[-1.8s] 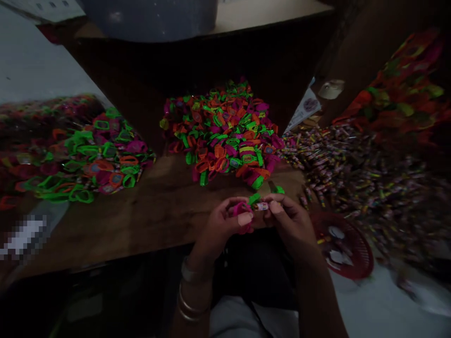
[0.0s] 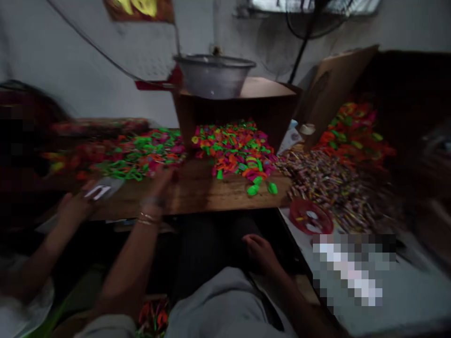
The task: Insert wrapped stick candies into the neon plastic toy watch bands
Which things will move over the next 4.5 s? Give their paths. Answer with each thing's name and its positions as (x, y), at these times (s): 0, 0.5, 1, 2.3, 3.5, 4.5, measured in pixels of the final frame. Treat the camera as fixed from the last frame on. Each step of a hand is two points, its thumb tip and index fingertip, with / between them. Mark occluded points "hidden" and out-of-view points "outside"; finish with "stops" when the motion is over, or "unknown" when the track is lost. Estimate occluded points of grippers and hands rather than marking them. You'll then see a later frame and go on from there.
smartphone with lit screen: (349, 272) (339, 258) (333, 260) (226, 187) (228, 191) (228, 191)
right hand: (244, 236)/(242, 243) (334, 274)/(349, 261) (346, 293)/(342, 254) (232, 196)/(229, 179) (292, 189)/(292, 186) (248, 173)/(246, 174)

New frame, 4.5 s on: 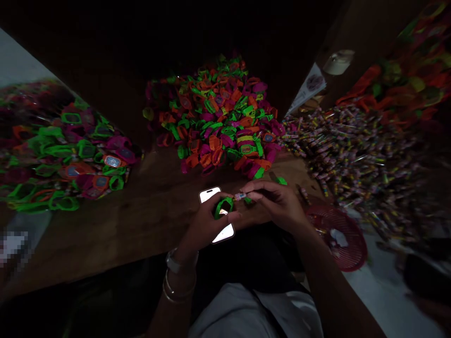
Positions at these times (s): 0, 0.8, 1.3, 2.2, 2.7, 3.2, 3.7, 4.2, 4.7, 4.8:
green toy watch band: (224, 207) (177, 196) hidden hidden hidden hidden hidden hidden hidden hidden
pink toy watch band: hidden hidden hidden (192, 214) (224, 219) (222, 219) (213, 214) (179, 181) (150, 153) (150, 153)
left hand: (240, 213)/(235, 203) (176, 183)/(191, 192) unknown
right hand: (247, 193)/(243, 194) (240, 202)/(234, 178) (265, 201)/(257, 194) (285, 144)/(288, 141) (233, 208)/(233, 199) (237, 209)/(238, 203) (221, 208)/(227, 201) (280, 197)/(275, 189) (289, 154)/(286, 156) (286, 153)/(284, 154)

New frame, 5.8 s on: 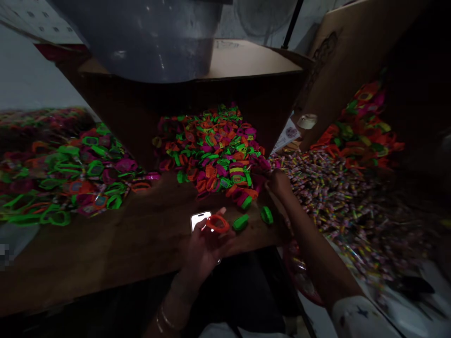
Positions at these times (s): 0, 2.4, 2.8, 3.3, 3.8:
left hand: (209, 217)/(221, 212) (175, 205)/(184, 207) (218, 210)/(216, 206) (251, 203)/(249, 199) (237, 197)/(236, 188)
right hand: (263, 180)/(266, 176) (274, 195)/(277, 193) (304, 224)/(298, 222) (273, 179)/(275, 176) unknown

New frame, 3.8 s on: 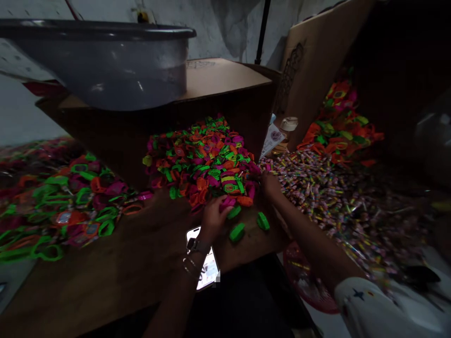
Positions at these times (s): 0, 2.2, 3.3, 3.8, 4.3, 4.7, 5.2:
pink toy watch band: (228, 203) (141, 257) (183, 246) (190, 250) (196, 254) (132, 248) hidden
wrapped stick candy: hidden hidden (201, 235) (200, 243) (205, 246) (120, 231) hidden
left hand: (230, 207)/(229, 198) (146, 245)/(149, 247) (190, 247)/(188, 240) (201, 255)/(197, 249) (205, 254)/(199, 252) (131, 259)/(133, 240) (135, 269)/(136, 255)

